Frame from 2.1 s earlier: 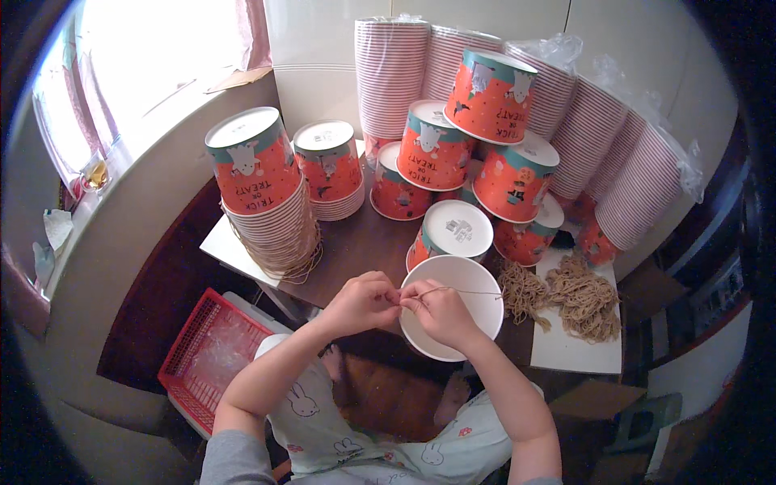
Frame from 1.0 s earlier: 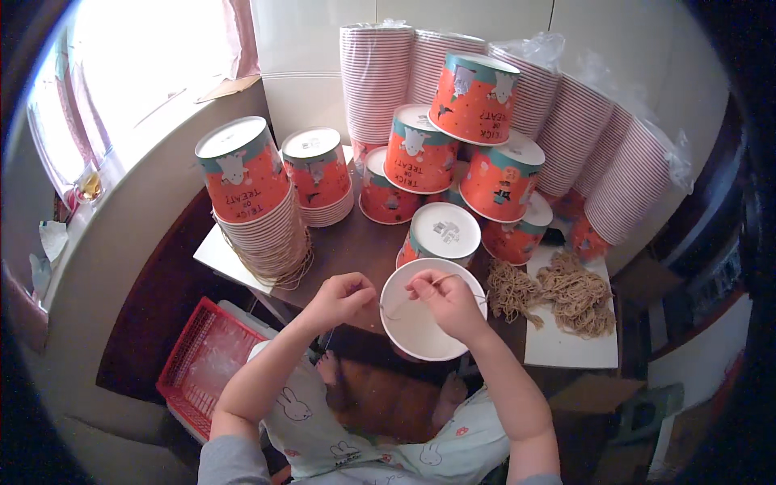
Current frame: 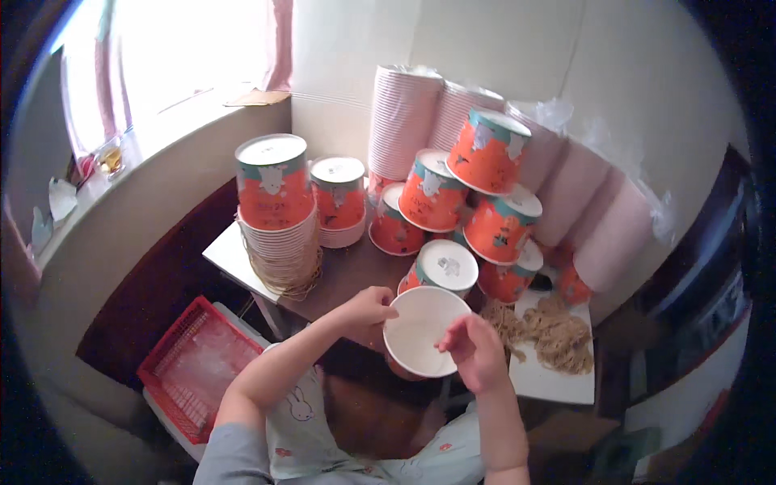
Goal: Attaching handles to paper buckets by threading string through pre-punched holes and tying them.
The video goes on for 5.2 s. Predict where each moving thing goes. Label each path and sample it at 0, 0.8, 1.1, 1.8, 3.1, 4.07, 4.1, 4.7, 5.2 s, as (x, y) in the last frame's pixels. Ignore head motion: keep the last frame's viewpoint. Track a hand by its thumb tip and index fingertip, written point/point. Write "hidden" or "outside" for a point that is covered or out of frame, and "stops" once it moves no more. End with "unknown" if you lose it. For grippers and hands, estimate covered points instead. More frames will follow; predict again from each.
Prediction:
orange Halloween paper bucket: (427, 332) (272, 106) (280, 138) (285, 172) (295, 177) stops
orange Halloween paper bucket: (489, 152) (489, 152) (489, 152) (489, 152) (487, 149) (452, 325) (454, 327) (459, 316) (446, 316)
piece of brown twine: (446, 330) (330, 180) (327, 213) hidden hidden hidden hidden hidden hidden
left hand: (398, 313)/(390, 312) (248, 148)/(244, 153) (249, 176)/(246, 175) (301, 172)/(298, 148) (431, 121)/(427, 126) (398, 299)/(408, 302) (397, 295)/(406, 299) (391, 303)/(405, 303) (397, 318)/(408, 322)
right hand: (473, 319)/(452, 329) (332, 202)/(328, 204) (328, 221)/(323, 224) (346, 320)/(342, 321) (465, 315)/(459, 310) (521, 355)/(511, 312) (520, 352)/(508, 315) (535, 340)/(512, 310) (507, 356)/(516, 310)

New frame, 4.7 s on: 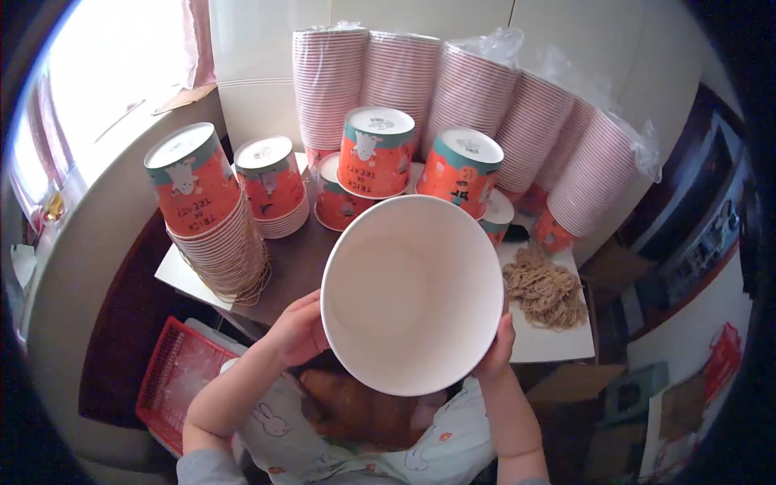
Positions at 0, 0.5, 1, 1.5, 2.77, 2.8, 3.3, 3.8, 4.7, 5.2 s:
orange Halloween paper bucket: (412, 295) (396, 298) (382, 313) (395, 308) (373, 367) (373, 367) (373, 376) (380, 369) (401, 327) (418, 296)
left hand: (330, 295)/(348, 290) (342, 310)/(358, 310) (351, 302)/(366, 301) (337, 297)/(355, 296) (378, 349)/(390, 337) (376, 352)/(390, 340) (370, 368)/(384, 357) (377, 361)/(384, 350) (335, 321)/(345, 309) (359, 332)/(367, 321)
right hand: (509, 312)/(476, 276) (475, 342)/(479, 279) (414, 382)/(451, 300) (517, 316)/(483, 274) (412, 354)/(413, 351) (411, 356)/(411, 354) (404, 362)/(408, 372) (402, 358)/(407, 364) (470, 309)/(469, 296) (471, 341)/(476, 336)

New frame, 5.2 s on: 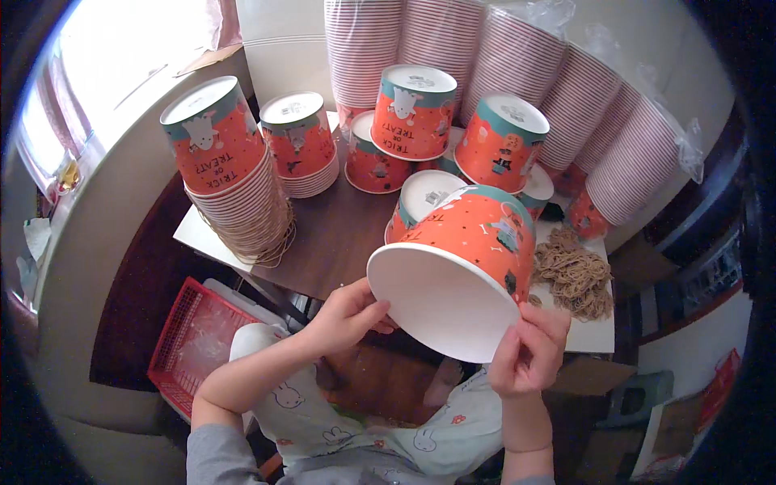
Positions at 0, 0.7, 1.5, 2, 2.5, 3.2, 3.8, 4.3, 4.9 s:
orange Halloween paper bucket: (455, 269) (470, 245) (454, 242) (459, 242) (447, 236) (432, 232) (433, 233) (409, 268) (404, 327)
left hand: (387, 304)/(396, 292) (397, 308)/(387, 303) (403, 310)/(400, 290) (402, 315)/(404, 304) (401, 314)/(408, 303) (403, 334)/(409, 305) (405, 328)/(412, 308) (310, 244)/(321, 234) (354, 308)/(372, 283)
right hand: (509, 326)/(517, 323) (427, 321)/(417, 302) (433, 317)/(422, 304) (429, 326)/(418, 309) (419, 329)/(411, 314) (428, 336)/(421, 331) (427, 332)/(416, 327) (436, 347)/(421, 341) (524, 240)/(521, 235)

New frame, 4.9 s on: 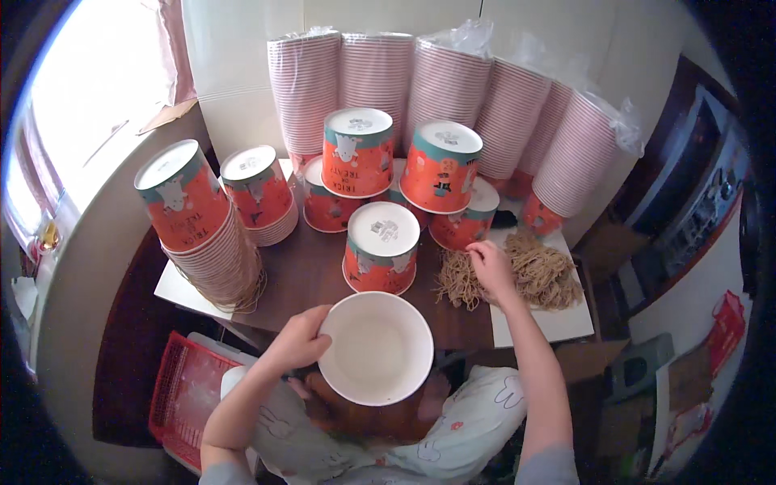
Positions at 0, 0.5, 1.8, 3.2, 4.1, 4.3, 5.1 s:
orange Halloween paper bucket: (375, 348) (378, 347) (390, 318) (385, 317) (383, 318) (393, 315) (392, 315)
piece of brown twine: hidden (468, 253) (390, 208) (367, 285) (369, 321) (375, 324) (372, 328)
left hand: (326, 338)/(339, 314) (332, 336)/(339, 301) (379, 299)/(376, 268) (350, 282)/(355, 297) (339, 269)/(347, 284) (336, 291)/(343, 288) (342, 298)/(348, 293)
right hand: (473, 251)/(470, 247) (467, 245)/(469, 243) (408, 183)/(407, 185) (389, 288)/(386, 278) (362, 291)/(362, 283) (366, 293)/(370, 288) (358, 288)/(365, 286)

